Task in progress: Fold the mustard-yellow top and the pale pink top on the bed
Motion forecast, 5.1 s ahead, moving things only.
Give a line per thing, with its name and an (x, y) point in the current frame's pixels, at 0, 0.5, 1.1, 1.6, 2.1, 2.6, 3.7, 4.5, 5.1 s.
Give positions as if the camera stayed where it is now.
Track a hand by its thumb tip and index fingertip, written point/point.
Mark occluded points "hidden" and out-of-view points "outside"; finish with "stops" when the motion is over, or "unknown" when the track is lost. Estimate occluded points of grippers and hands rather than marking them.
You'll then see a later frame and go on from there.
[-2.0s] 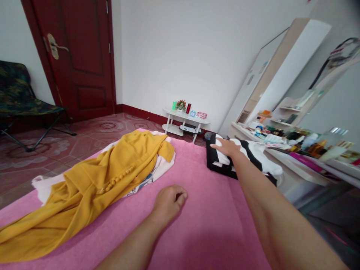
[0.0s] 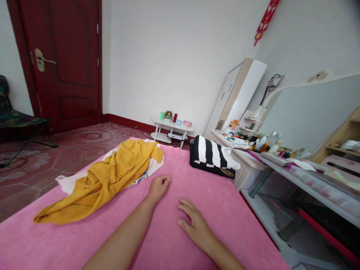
mustard-yellow top: (110, 176) (110, 176) (110, 176) (110, 176) (110, 176) (121, 169) (171, 194) (163, 191) (213, 194)
left hand: (170, 180)/(171, 184) (171, 181)/(172, 185) (171, 181)/(172, 184) (170, 179)/(172, 184) (161, 200)/(167, 200) (93, 212)/(115, 179) (178, 154)/(172, 143) (170, 234)/(170, 222) (158, 179)/(161, 171)
right hand: (182, 222)/(178, 206) (200, 157)/(203, 145) (199, 152)/(204, 142) (181, 199)/(184, 180) (176, 210)/(175, 199) (176, 209)/(176, 199) (200, 200)/(198, 189) (193, 200)/(195, 190) (268, 184)/(270, 170)

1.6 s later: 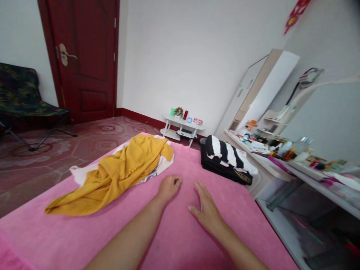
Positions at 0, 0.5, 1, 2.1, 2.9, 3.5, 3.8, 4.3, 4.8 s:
mustard-yellow top: (118, 173) (118, 173) (131, 165) (183, 200) (173, 194) (251, 222) (229, 257) (185, 240) (176, 212)
left hand: (180, 181)/(182, 186) (171, 204)/(177, 204) (100, 209)/(124, 176) (194, 156)/(187, 142) (180, 246)/(181, 231) (177, 193)/(177, 179) (187, 158)/(178, 169) outside (122, 193)/(114, 195)
right hand: (192, 205)/(195, 183) (186, 216)/(185, 203) (187, 215)/(186, 204) (216, 211)/(213, 197) (207, 208)/(209, 197) (345, 221)/(341, 197) (324, 167)/(322, 157) outside/(210, 259) outside

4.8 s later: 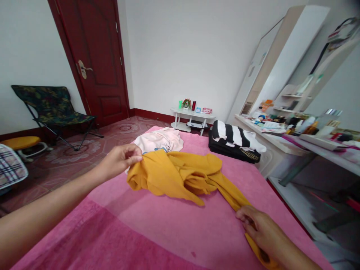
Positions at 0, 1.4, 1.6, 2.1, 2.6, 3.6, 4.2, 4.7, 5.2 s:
mustard-yellow top: (183, 176) (186, 209) (196, 210) (206, 209) (202, 192) (197, 212) (205, 222) (200, 181) (197, 182)
left hand: (143, 160)/(139, 162) (175, 181)/(173, 166) (168, 187)/(162, 175) (166, 172)/(164, 174) (162, 138)/(157, 138) (142, 246)/(161, 217) unknown
right hand: (243, 222)/(236, 220) (208, 210)/(190, 197) (238, 194)/(230, 194) (256, 189)/(257, 183) (266, 164)/(272, 163) (258, 229)/(248, 198) outside/(324, 260) (265, 160)/(265, 154) (247, 241)/(239, 230)

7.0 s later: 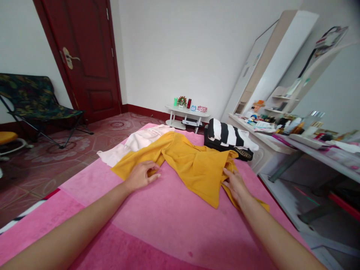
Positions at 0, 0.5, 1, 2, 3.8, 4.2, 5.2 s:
mustard-yellow top: (194, 165) (194, 164) (198, 166) (182, 175) hidden (192, 201) (192, 201)
left hand: (160, 176)/(160, 170) (162, 177)/(169, 166) (193, 187)/(197, 190) (142, 197)/(153, 187) unknown
right hand: (222, 169)/(225, 167) (217, 182)/(221, 178) (212, 188)/(215, 189) (211, 213)/(214, 188) unknown

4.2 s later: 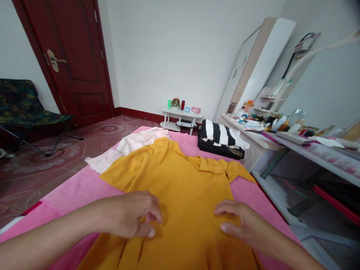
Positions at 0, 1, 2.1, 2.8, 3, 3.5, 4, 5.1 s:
mustard-yellow top: (186, 206) (186, 206) (191, 204) (188, 197) (189, 197) (185, 199) (183, 205) (174, 201)
left hand: (160, 216)/(168, 211) (183, 161)/(179, 154) (181, 167)/(178, 159) (137, 167)/(142, 160) (127, 168)/(127, 159) (128, 140)/(132, 132) (149, 171)/(142, 171) (155, 156)/(158, 148)
right hand: (226, 230)/(217, 220) (209, 161)/(206, 158) (240, 190)/(243, 192) (164, 246)/(159, 216) (153, 257)/(143, 223) (142, 263)/(138, 245) unknown

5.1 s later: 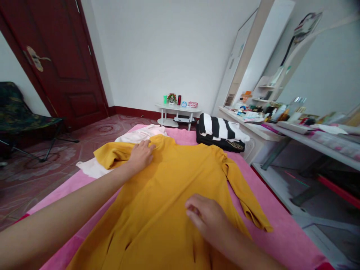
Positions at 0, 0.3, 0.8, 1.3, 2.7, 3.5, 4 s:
mustard-yellow top: (174, 201) (180, 197) (181, 196) (182, 198) (179, 187) (177, 186) (182, 197)
left hand: (152, 155)/(154, 147) (162, 148)/(161, 139) (159, 139)/(160, 138) (182, 203)/(187, 200) (173, 145)/(174, 144) (176, 140)/(179, 137) (182, 161)/(177, 153)
right hand: (191, 212)/(188, 215) (227, 213)/(224, 204) (234, 219)/(231, 214) unknown

